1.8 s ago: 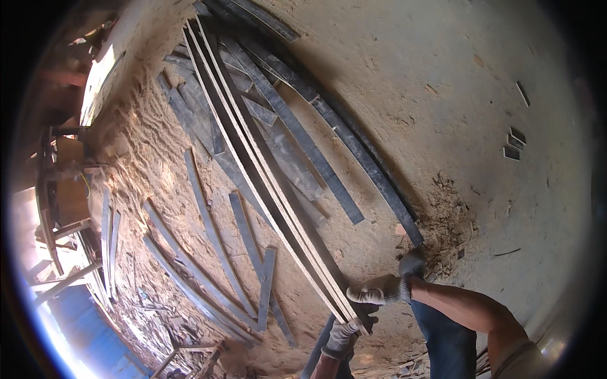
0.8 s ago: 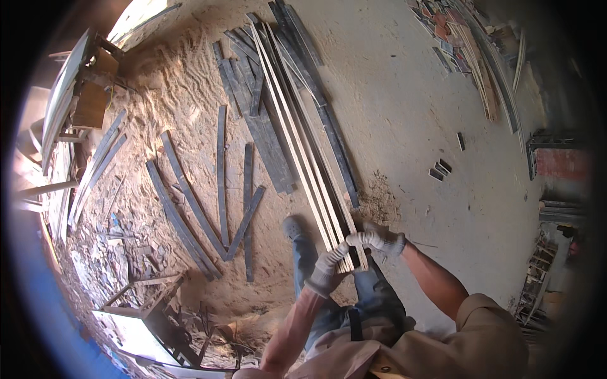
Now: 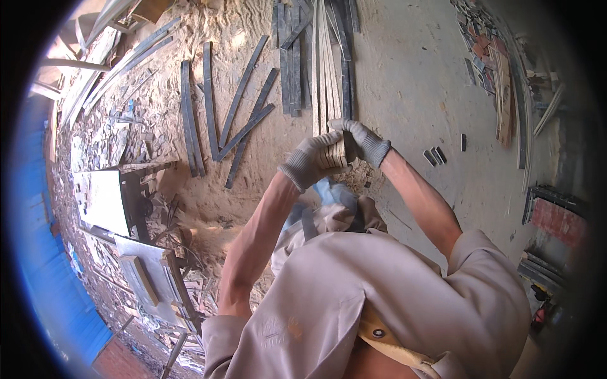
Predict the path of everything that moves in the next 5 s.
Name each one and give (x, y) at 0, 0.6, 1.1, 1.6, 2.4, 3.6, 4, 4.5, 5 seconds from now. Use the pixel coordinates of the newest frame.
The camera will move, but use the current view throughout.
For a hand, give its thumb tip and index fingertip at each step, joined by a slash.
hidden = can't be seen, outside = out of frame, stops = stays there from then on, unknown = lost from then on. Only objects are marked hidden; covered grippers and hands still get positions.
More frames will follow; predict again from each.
bundle of long plywood strips: (327, 81) (288, 197) (272, 236) (244, 249) (135, 330) (147, 289) (153, 287) (153, 294) (156, 298)
left hand: (339, 134)/(345, 142) (287, 240)/(302, 242) (264, 330)/(264, 320) (248, 343)/(232, 338) (146, 368)/(126, 343) (153, 304)/(150, 316) (160, 289)/(150, 286) (164, 295)/(154, 292) (167, 300)/(157, 297)
right hand: (333, 116)/(323, 126) (284, 226)/(282, 223) (260, 217)/(276, 215) (237, 240)/(241, 244) (174, 319)/(163, 308) (145, 273)/(142, 273) (153, 285)/(148, 281) (135, 248)/(141, 248) (149, 277)/(148, 275)

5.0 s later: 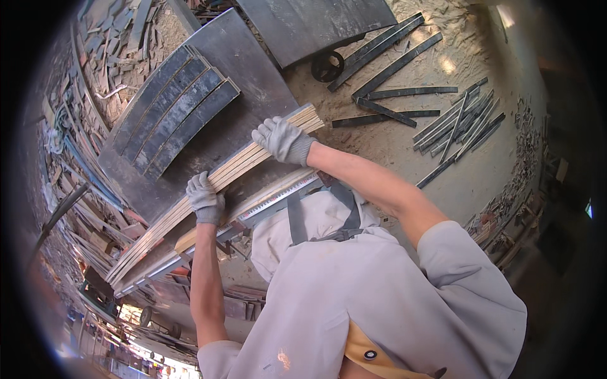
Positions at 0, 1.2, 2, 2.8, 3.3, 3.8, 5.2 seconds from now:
bundle of long plywood strips: (214, 182) (136, 55) (133, 46) (129, 40) (125, 39) (134, 120) (249, 363)
metal sliding saw table with ruler fence: (209, 137) (150, 35) (148, 30) (146, 27) (144, 24) (162, 75) (211, 161)
left hand: (220, 191)/(205, 173) (148, 68)/(132, 55) (146, 58)/(129, 44) (142, 51)/(125, 40) (137, 49)/(121, 40) (163, 111)/(141, 96) (265, 373)/(243, 353)
right hand: (265, 145)/(260, 134) (181, 20)/(183, 12) (178, 16)/(178, 3) (171, 12)/outside (166, 10)/outside (201, 60)/(198, 50) outside

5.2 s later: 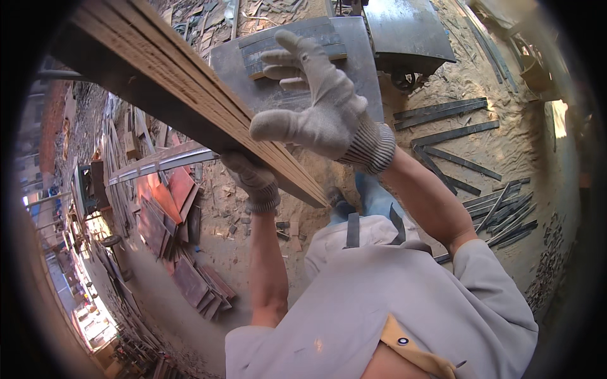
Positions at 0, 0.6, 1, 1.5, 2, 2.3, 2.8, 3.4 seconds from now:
bundle of long plywood strips: (232, 133) (430, 106) (422, 104) (412, 103) (403, 107) (400, 111) stops
left hand: (232, 157)/(233, 133) (420, 116)/(390, 100) (361, 99)/(350, 89) (343, 98)/(334, 90) (338, 96)/(330, 88) (338, 97)/(330, 90) (338, 96)/(330, 90) (333, 98)/(328, 89)
right hand: (262, 144)/(286, 47) (500, 71)/(486, 73) (521, 102)/(512, 104) (500, 101)/(494, 106) (488, 104)/(480, 110) (479, 110)/(473, 114) (463, 115)/(465, 125) (465, 113)/(465, 124)

